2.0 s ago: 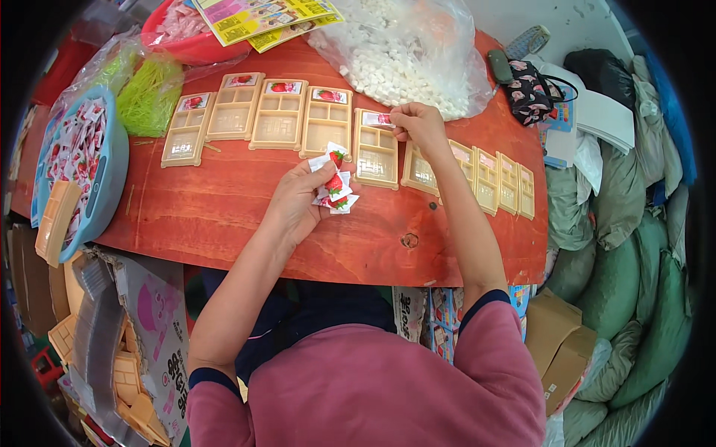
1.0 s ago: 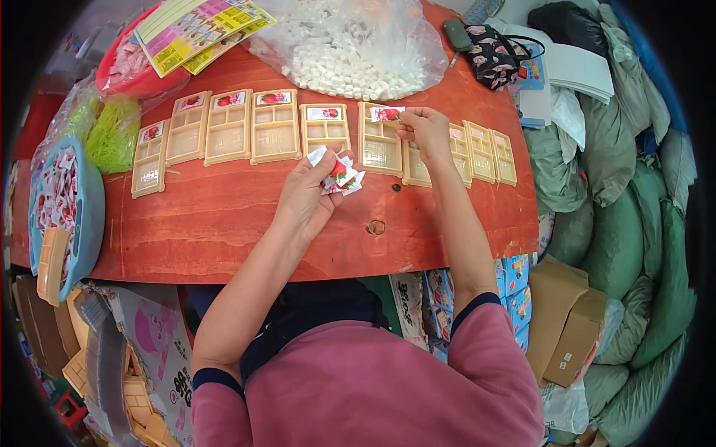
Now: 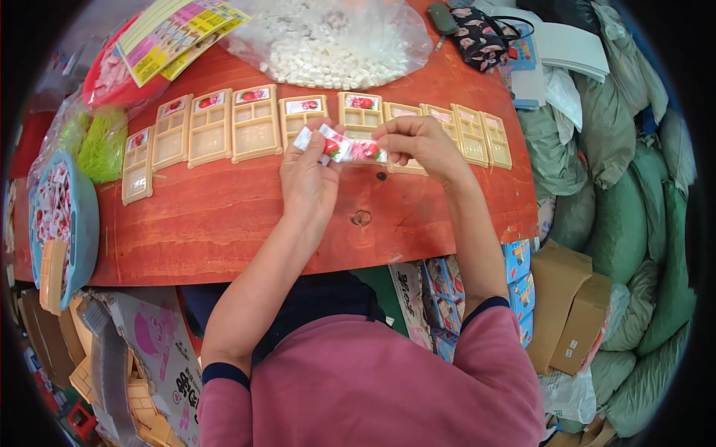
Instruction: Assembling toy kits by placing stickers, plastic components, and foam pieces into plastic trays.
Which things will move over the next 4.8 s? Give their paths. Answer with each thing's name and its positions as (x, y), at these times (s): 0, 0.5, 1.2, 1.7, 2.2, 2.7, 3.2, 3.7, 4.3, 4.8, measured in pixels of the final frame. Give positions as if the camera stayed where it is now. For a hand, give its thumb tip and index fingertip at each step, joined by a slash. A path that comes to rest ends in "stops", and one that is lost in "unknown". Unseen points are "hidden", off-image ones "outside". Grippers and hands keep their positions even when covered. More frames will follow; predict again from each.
bunch of strawberry sachets: (326, 144) (343, 153) (356, 152) (368, 160) (374, 161) (380, 154) (378, 154) hidden hidden hidden
strawberry sachet: (367, 151) (405, 113) stops
strawberry sachet: hidden hidden (401, 135) (441, 115) stops
strawberry sachet: hidden hidden hidden hidden hidden hidden (414, 143) (461, 113) (468, 118) (467, 119)
strawberry sachet: hidden hidden hidden hidden hidden hidden hidden (406, 160) (415, 150) (439, 143)
left hand: (316, 131)/(320, 120) (332, 138)/(335, 129) (352, 136)/(354, 127) (365, 142)/(366, 135) (369, 143)/(373, 137) (378, 147)/(376, 130) (391, 144)/(386, 135) (387, 149)/(398, 142) (390, 139)/(401, 132) (410, 148)/(410, 138)
right hand: (384, 138)/(379, 135) (418, 107)/(414, 107) (418, 132)/(413, 131) (455, 115)/(453, 110) (451, 126)/(444, 113) (420, 144)/(418, 141) (439, 145)/(431, 141) (474, 112)/(473, 109) (470, 116)/(469, 109) (439, 148)/(436, 145)

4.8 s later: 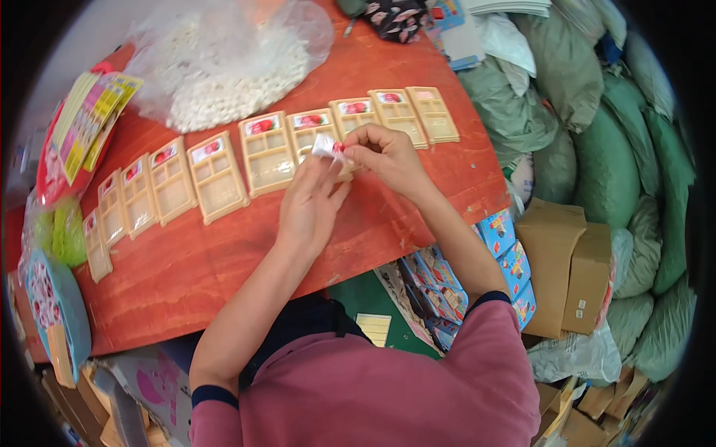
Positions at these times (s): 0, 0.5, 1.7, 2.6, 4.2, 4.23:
strawberry sachet: (329, 148) (427, 94) (413, 87) stops
clear plastic bag of white foam pieces: (227, 68) (227, 68) (218, 59) (211, 58) stops
left hand: (310, 160)/(319, 145) (363, 256)/(368, 238) (167, 113)/(166, 91) (96, 216)/(95, 208) (167, 96)/(168, 71) (176, 83)/(177, 61)
right hand: (350, 146)/(347, 143) (439, 92)/(439, 88) (199, 82)/(204, 65) (221, 85)/(212, 73) (180, 166)/(175, 158) (181, 158)/(179, 152)

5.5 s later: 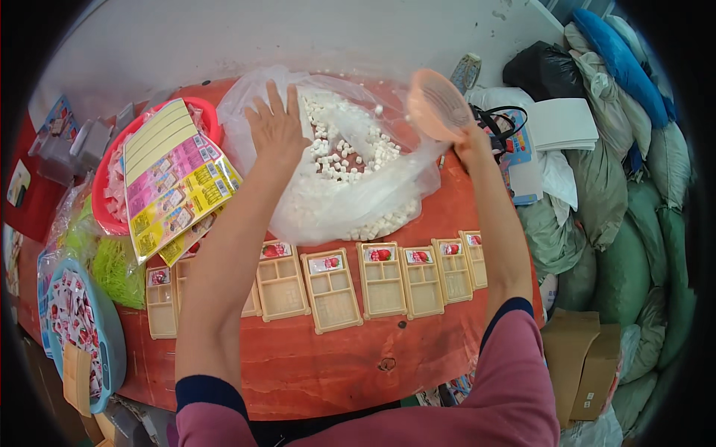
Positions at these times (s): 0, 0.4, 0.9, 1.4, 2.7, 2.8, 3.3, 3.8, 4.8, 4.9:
clear plastic bag of white foam pieces: (333, 159) (346, 155) (341, 154) (348, 145) (348, 160) stops
peach plastic colander: (439, 106) (493, 188) (492, 190) (492, 190) (492, 190) (476, 182) (489, 171) (405, 112) (417, 140) (419, 143)
left hand: (300, 139)/(290, 83) (282, 130)/(278, 125) (287, 121)/(276, 109) (412, 144)/(413, 141) (371, 176)/(376, 134) (377, 202)/(367, 154) (388, 162)/(376, 151) (345, 134)/(333, 128) (416, 130)/(402, 121) (423, 132)/(408, 122)
right hand: (460, 123)/(458, 123) (512, 192)/(513, 194) (349, 109)/(367, 81) (383, 144)/(400, 112) (452, 180)/(443, 174) (488, 158)/(495, 155) (504, 196)/(496, 188) (433, 113)/(434, 105) (420, 152)/(430, 141) (421, 153)/(427, 145)

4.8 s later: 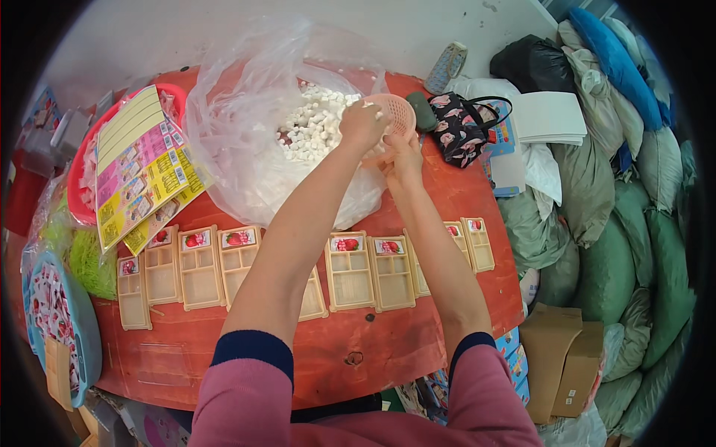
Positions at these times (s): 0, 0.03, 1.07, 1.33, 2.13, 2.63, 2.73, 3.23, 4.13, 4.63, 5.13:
peach plastic colander: (385, 125) (387, 128) (326, 185) (284, 334) (217, 402) (194, 411) (191, 410) (190, 418) (198, 412) (199, 414) (203, 416)
handful of white foam pieces: hidden hidden hidden hidden hidden (167, 412) (149, 381) (139, 353) (130, 312) stops
left hand: (384, 115)/(371, 106) (391, 117)/(377, 107) (283, 169)/(293, 159) (232, 340)/(244, 297) (182, 431)/(180, 394) (168, 440)/(165, 409) (166, 441)/(164, 412) outside/(162, 426) outside/(168, 422) outside/(169, 424) outside/(174, 426)
right hand: (386, 137)/(399, 127) (388, 139)/(396, 130) (429, 141)/(427, 124) (279, 341)/(253, 292) (217, 419)/(195, 413) (154, 403)/(151, 398) (130, 362)/(132, 362) (130, 311)/(128, 294) (113, 286)/(120, 278) (121, 275)/(123, 276) (157, 327)/(153, 324)

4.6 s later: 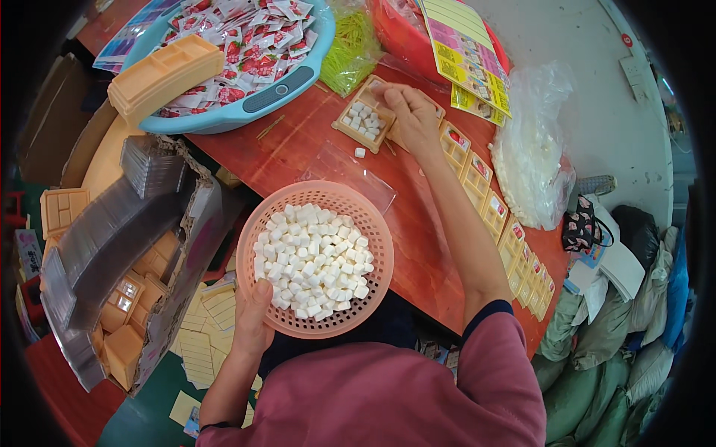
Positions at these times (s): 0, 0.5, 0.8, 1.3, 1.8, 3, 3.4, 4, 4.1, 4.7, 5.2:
peach plastic colander: (314, 259) (311, 264) (311, 264) (320, 262) (322, 270) (330, 267) (345, 242) (365, 248) (366, 247) (362, 253) (326, 259)
left hand: (262, 281)/(263, 246) (258, 286)/(262, 252) (259, 285)/(261, 249) (286, 279)/(286, 247) (288, 284)/(279, 238) (280, 287)/(279, 250) (298, 257)/(300, 227) (324, 261)/(320, 222) (327, 258)/(322, 222) (320, 265)/(314, 225) (278, 277)/(276, 241)
right hand: (391, 91)/(379, 91) (365, 155)/(365, 149) (375, 123)/(378, 120) (394, 120)/(390, 112) (396, 116)/(388, 109) (392, 126)/(383, 116) (342, 237)/(330, 215) (364, 249)/(346, 228) (365, 248)/(349, 228) (367, 254)/(358, 242) (372, 117)/(370, 107)

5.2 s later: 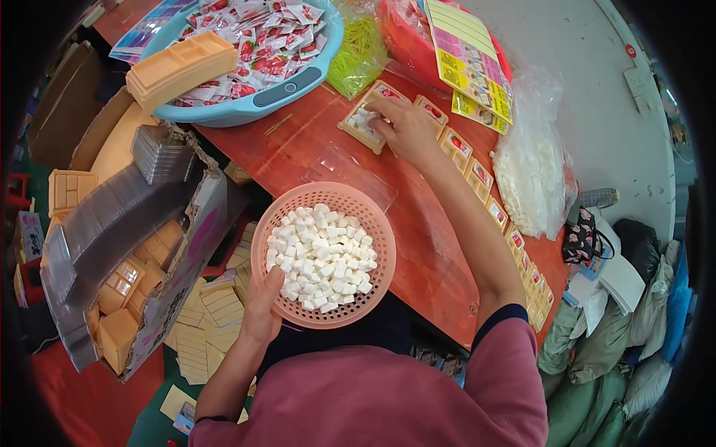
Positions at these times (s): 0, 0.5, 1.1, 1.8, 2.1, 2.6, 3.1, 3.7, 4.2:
peach plastic colander: (323, 255) (323, 254) (338, 264) (379, 251) (388, 243) (369, 240) (370, 246) (367, 250) (365, 252)
handful of white foam pieces: hidden hidden hidden hidden (397, 236) (415, 121) (412, 129) stops
left hand: (275, 268)/(276, 235) (273, 270)/(276, 237) (292, 279)/(290, 244) (334, 246)/(340, 225) (341, 234)/(352, 219) (321, 242)/(327, 219) (325, 250)/(328, 228) unknown
right hand: (374, 120)/(372, 110) (382, 120)/(378, 112) (385, 134)/(377, 123) (367, 269)/(356, 240) (384, 237)/(378, 221) (401, 119)/(408, 115) (413, 123)/(419, 122) (405, 161)/(409, 153) (418, 133)/(421, 130)

